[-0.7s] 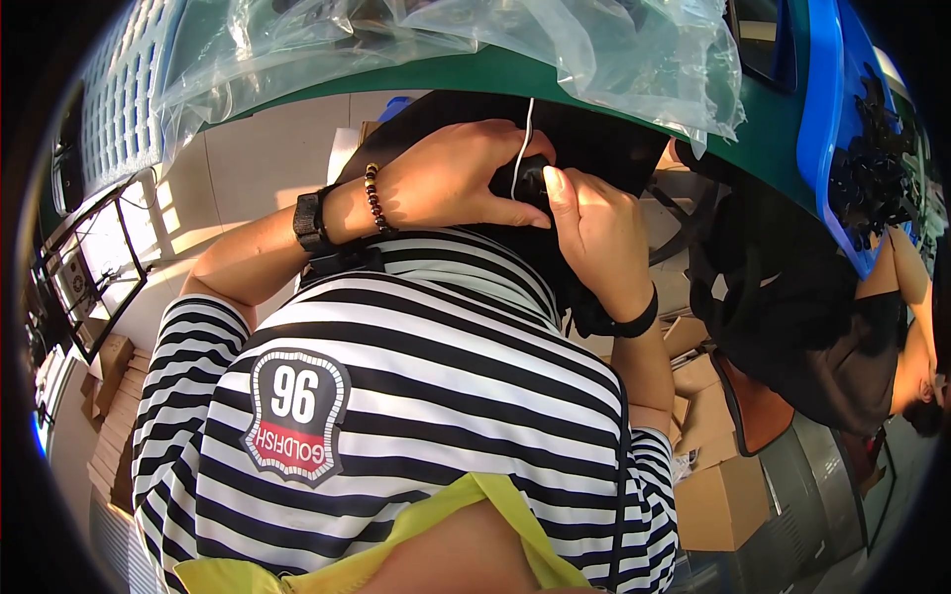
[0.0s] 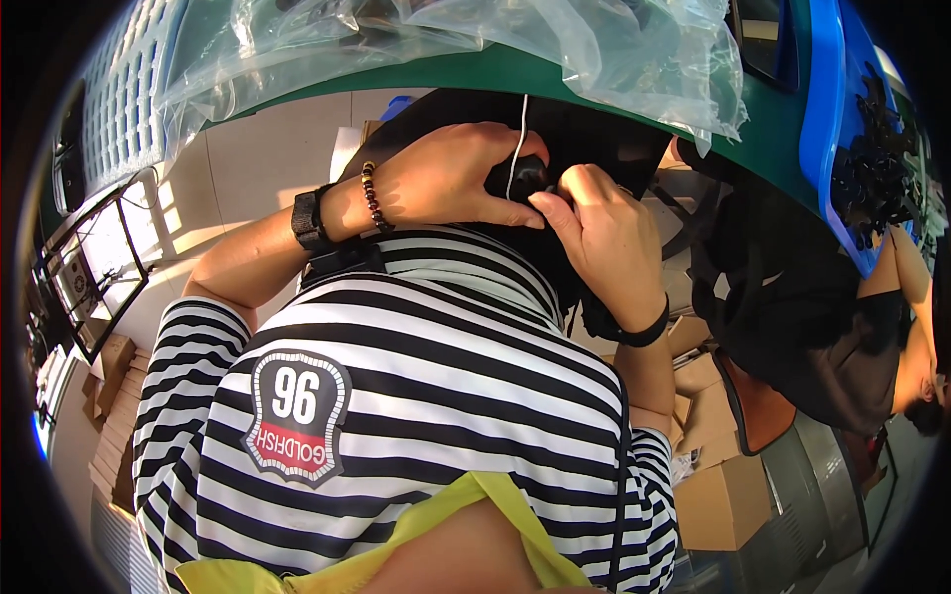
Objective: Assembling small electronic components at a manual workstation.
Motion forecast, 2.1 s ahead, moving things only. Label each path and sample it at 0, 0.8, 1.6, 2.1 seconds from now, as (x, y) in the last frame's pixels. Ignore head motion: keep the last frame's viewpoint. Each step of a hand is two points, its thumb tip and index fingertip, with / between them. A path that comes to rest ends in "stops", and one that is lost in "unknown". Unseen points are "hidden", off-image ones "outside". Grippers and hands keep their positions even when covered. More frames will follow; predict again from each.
left hand: (526, 220)/(537, 163) (529, 229)/(539, 170) (541, 233)/(546, 173) (541, 235)/(548, 177)

